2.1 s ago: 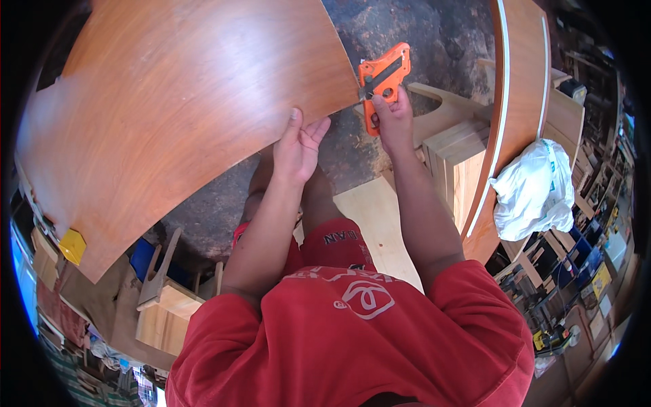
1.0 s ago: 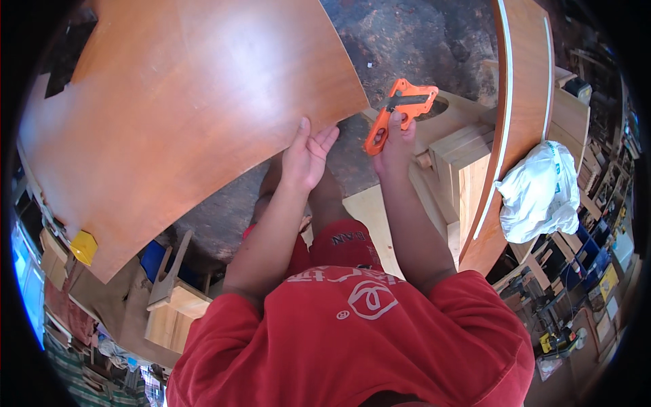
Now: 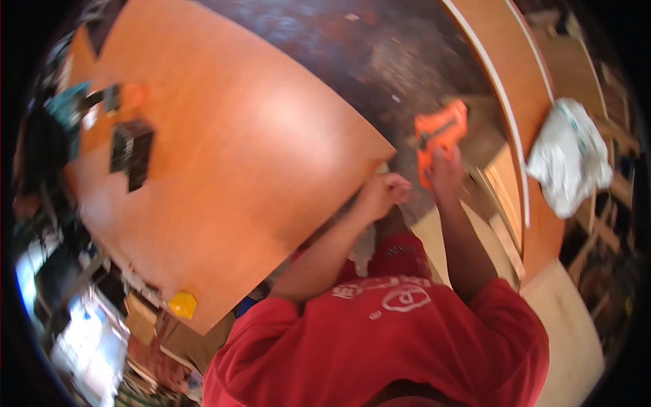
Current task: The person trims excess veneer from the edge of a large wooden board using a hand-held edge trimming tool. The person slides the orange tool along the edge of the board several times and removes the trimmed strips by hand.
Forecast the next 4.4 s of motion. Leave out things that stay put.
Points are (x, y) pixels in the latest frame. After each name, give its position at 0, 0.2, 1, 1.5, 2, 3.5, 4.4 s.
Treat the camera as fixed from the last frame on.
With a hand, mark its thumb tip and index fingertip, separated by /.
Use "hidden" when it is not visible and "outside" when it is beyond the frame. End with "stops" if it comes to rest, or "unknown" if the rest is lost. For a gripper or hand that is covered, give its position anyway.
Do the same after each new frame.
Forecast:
orange edge trimming tool: (437, 134) (417, 124) (397, 123) (395, 123) (402, 129) (414, 155) (412, 157)
left hand: (405, 186)/(408, 186) (401, 199)/(402, 185) (370, 159)/(379, 158) (370, 160)/(379, 158) (370, 160)/(379, 157) (385, 131)/(372, 124) (388, 129)/(376, 119)
right hand: (437, 145)/(438, 141) (416, 135)/(421, 131) (394, 138)/(401, 131) (391, 135)/(400, 132) (396, 140)/(407, 141) (409, 152)/(410, 161) (406, 152)/(409, 162)

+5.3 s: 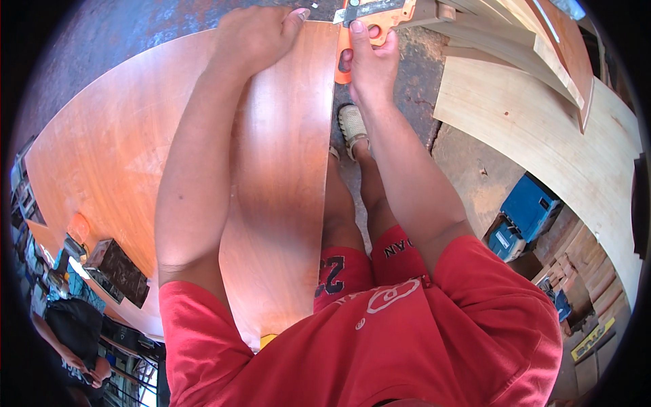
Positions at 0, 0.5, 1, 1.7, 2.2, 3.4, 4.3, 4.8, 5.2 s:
orange edge trimming tool: (368, 21) (366, 28) (364, 47) (367, 35) (347, 15) (326, 7) (341, 10) (334, 9) (339, 12)
left hand: (301, 18)/(277, 27) (300, 10)/(277, 28) (299, 11)/(275, 28) (301, 9)/(279, 27) (299, 10)/(282, 27) (337, 38)/(304, 6) (331, 36)/(315, 13) stops
right hand: (356, 21)/(371, 31) (354, 30)/(367, 38) (350, 52)/(365, 61) (355, 35)/(365, 43) (333, 5)/(335, 0) (320, 7)/outside (336, 10)/(336, 2) (330, 9)/(332, 2) (334, 13)/(338, 10)

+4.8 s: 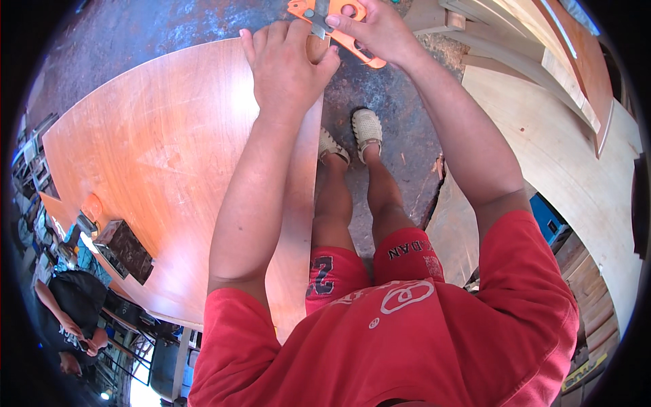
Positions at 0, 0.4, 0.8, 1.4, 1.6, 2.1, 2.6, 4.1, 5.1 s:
orange edge trimming tool: (334, 18) (339, 21) (345, 18) (409, 67) (423, 87) outside (117, 148) (123, 142) (127, 133)
left hand: (331, 47)/(310, 24) (330, 47)/(312, 25) (334, 45)/(318, 24) (173, 70)/(137, 75) (134, 74)/(108, 80) (130, 83)/(114, 79) (101, 163)/(108, 153) (103, 151)/(116, 149) (107, 140)/(124, 143)
right hand: (329, 18)/(332, 11) (332, 23)/(339, 18) (341, 23)/(351, 20) (406, 66)/(403, 73) (420, 85)/(416, 92) outside (80, 95)/(88, 90) (80, 102)/(84, 100) (79, 101)/(86, 98)

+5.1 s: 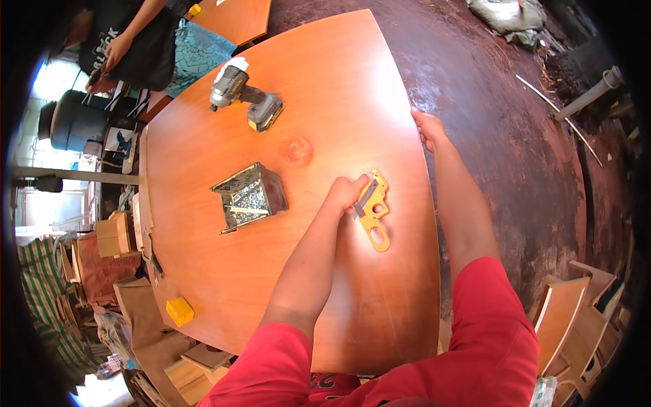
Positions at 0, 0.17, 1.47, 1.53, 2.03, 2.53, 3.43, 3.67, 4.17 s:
right hand: (408, 107)/(407, 115) (408, 104)/(405, 112) (408, 103)/(406, 110) (408, 103)/(405, 111) (408, 103)/(406, 110) (407, 102)/(405, 110) (407, 103)/(406, 110) (407, 106)/(405, 113) (413, 120)/(410, 126)

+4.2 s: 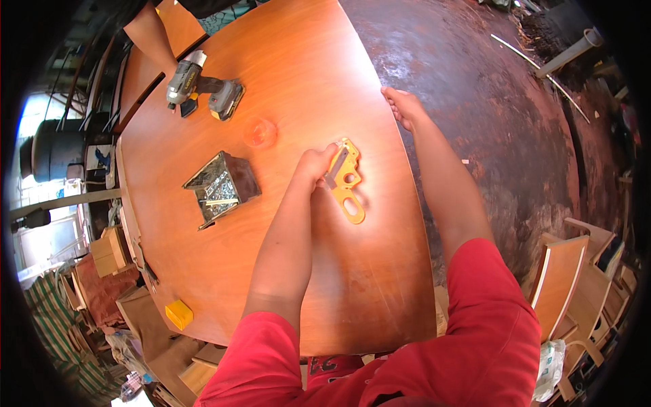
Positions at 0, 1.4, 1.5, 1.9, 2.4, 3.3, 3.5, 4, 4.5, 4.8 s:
orange edge trimming tool: (346, 177) (330, 154) (327, 149) (381, 321) (429, 344) (446, 326) stops
left hand: (336, 142)/(332, 162) (332, 122)/(331, 134) (331, 120)/(331, 132) (400, 303)/(390, 303) (431, 336)/(440, 326) (428, 333)/(443, 317) (428, 331)/(441, 315) (430, 329)/(446, 321) stops
right hand: (382, 86)/(380, 93) (436, 310)/(433, 303) (441, 317)/(435, 309) (424, 340)/(426, 334) (429, 342)/(434, 337) (451, 325)/(457, 315) stops

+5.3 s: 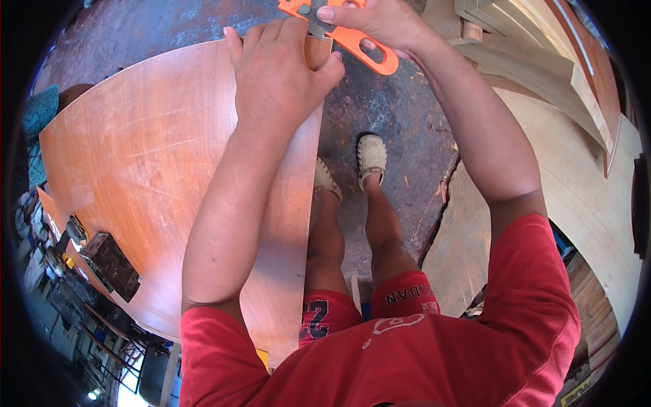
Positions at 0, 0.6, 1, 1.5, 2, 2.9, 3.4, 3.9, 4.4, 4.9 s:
orange edge trimming tool: (334, 18) (338, 21) (340, 23) (346, 24) (361, 29) (398, 55) (377, 41) (375, 36) stops
left hand: (334, 51)/(309, 18) (331, 55)/(312, 19) (327, 53)/(317, 19) (331, 53)/(317, 20) (333, 56)/(316, 26) (323, 61)/(337, 49) (320, 72)/(333, 48) (317, 65)/(324, 45) (327, 30)/(332, 43) (324, 30)/(321, 43)
right hand: (316, 12)/outside (321, 12)/outside (326, 12)/outside (329, 12)/outside (348, 11)/(340, 1) (398, 42)/(400, 41) (367, 30)/(380, 25) (367, 26)/(373, 21) (363, 28)/(374, 31) (361, 26)/(370, 26)

